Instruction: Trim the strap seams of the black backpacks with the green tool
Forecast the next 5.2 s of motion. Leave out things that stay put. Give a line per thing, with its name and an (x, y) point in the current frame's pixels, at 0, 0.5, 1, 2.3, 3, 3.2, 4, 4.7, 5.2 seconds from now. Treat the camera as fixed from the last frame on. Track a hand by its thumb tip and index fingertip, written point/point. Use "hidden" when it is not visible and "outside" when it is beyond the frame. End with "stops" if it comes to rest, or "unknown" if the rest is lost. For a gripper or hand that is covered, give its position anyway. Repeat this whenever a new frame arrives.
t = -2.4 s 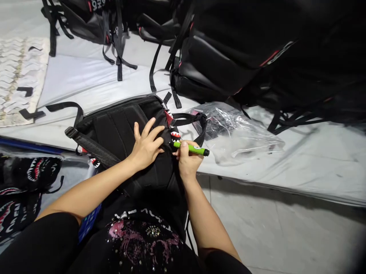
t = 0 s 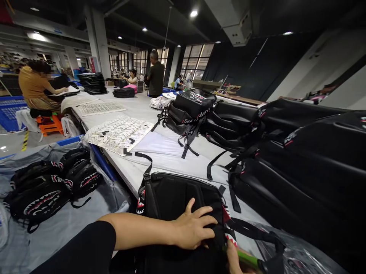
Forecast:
black shark-print backpack: (177, 217) (175, 227) outside (167, 262) (166, 268) (164, 272) (186, 222) (191, 219) (187, 224)
green trimming tool: hidden (238, 249) hidden (200, 255) (199, 256) (196, 257) (208, 208) (210, 209) (205, 213)
left hand: (280, 245)/(280, 235) (273, 227)/(274, 214) outside/(273, 246) (258, 218)/(283, 200) (263, 230)/(283, 208) (261, 225)/(283, 208) (259, 222)/(271, 199) (260, 219)/(270, 201) (260, 220)/(270, 203)

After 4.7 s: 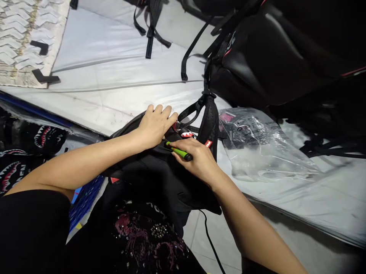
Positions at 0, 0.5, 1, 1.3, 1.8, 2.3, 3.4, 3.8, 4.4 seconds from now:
black shark-print backpack: (163, 169) (160, 175) (160, 189) (158, 192) (149, 193) (154, 178) (156, 181) (153, 179) (157, 176)
green trimming tool: (179, 151) (176, 156) (183, 173) (173, 174) (158, 166) (159, 154) (148, 154) (144, 151) (140, 146)
left hand: (235, 132)/(244, 111) (236, 133)/(245, 112) (229, 139)/(246, 109) (221, 139)/(240, 102) (215, 128)/(237, 106) (211, 127)/(231, 99) (211, 133)/(232, 98) (209, 128)/(228, 105) (209, 127)/(226, 107)
right hand: (243, 150)/(237, 144) (242, 150)/(236, 144) (239, 145)/(235, 140) (236, 144)/(233, 140) (235, 146)/(233, 141) (227, 149)/(228, 142) (220, 141)/(217, 135) stops

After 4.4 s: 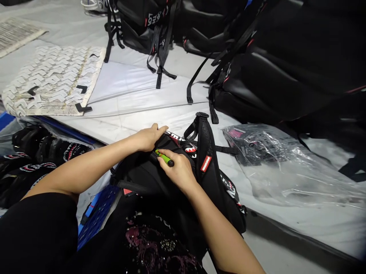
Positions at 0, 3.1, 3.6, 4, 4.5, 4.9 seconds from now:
black shark-print backpack: (174, 186) (174, 180) (180, 149) (182, 145) stops
green trimming tool: (165, 158) hidden hidden hidden (239, 141) (249, 138)
small pink and black tag card: hidden hidden hidden hidden (233, 137) (245, 133)
left hand: (220, 144)/(235, 127) (219, 144)/(232, 126) (218, 140)/(228, 122) (218, 140)/(227, 122) (218, 139)/(226, 121) (224, 138)/(229, 115)

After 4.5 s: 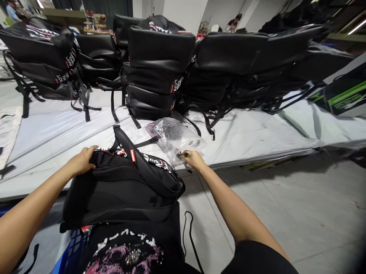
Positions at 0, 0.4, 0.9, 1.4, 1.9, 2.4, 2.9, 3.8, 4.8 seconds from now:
black shark-print backpack: (123, 187) (122, 186) (82, 223) (82, 223) (82, 223) (82, 223) (82, 223) (112, 223) (121, 222)
green trimming tool: (186, 155) (190, 149) (180, 172) (155, 228) (146, 220) (146, 225) (140, 214) (123, 203) (79, 201)
small pink and black tag card: (180, 155) (184, 147) (137, 209) (123, 222) (114, 235) (114, 241) (112, 214) (109, 206) hidden
left hand: (162, 163)/(165, 145) (165, 159)/(162, 139) (214, 176)/(214, 185) (200, 183)/(201, 189) (189, 188)/(190, 196) (186, 192)/(188, 199) (178, 183)/(175, 184) (173, 180)/(170, 170) (163, 177)/(149, 164)
right hand: (251, 155)/(249, 154) (260, 151)/(257, 149) (235, 194)/(223, 188) (214, 182)/(207, 181) (196, 184)/(196, 189) (190, 191)/(192, 195) (197, 167)/(191, 170) (187, 162)/(186, 166) (164, 167)/(162, 169)

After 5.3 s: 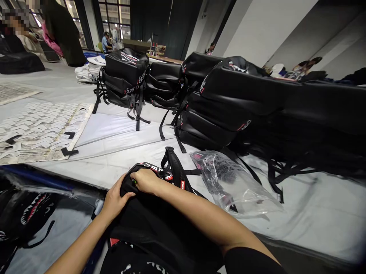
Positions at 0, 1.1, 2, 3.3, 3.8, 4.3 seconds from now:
black shark-print backpack: (154, 219) (152, 219) (150, 219) (153, 225) (128, 114) hidden
green trimming tool: (134, 181) (138, 179) (136, 185) (208, 205) (157, 214) (185, 184)
left hand: (201, 189)/(194, 172) (204, 193)/(195, 172) (206, 197)/(196, 170) (204, 189)/(202, 179) unknown
right hand: (204, 180)/(201, 180) (201, 178)/(201, 179) (202, 183)/(200, 184) (246, 193)/(243, 193) (234, 209)/(216, 172) (251, 187)/(243, 178)

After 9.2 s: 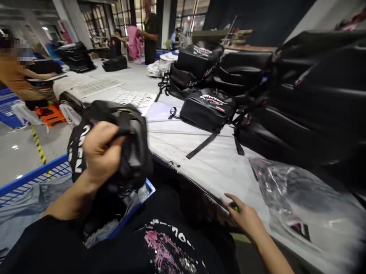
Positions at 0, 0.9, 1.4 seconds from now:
black backpack with shark mouth and lettering: (112, 152) (242, 153) (229, 186)
left hand: (188, 137)/(192, 140) (296, 249)/(339, 270) (300, 184)/(297, 166)

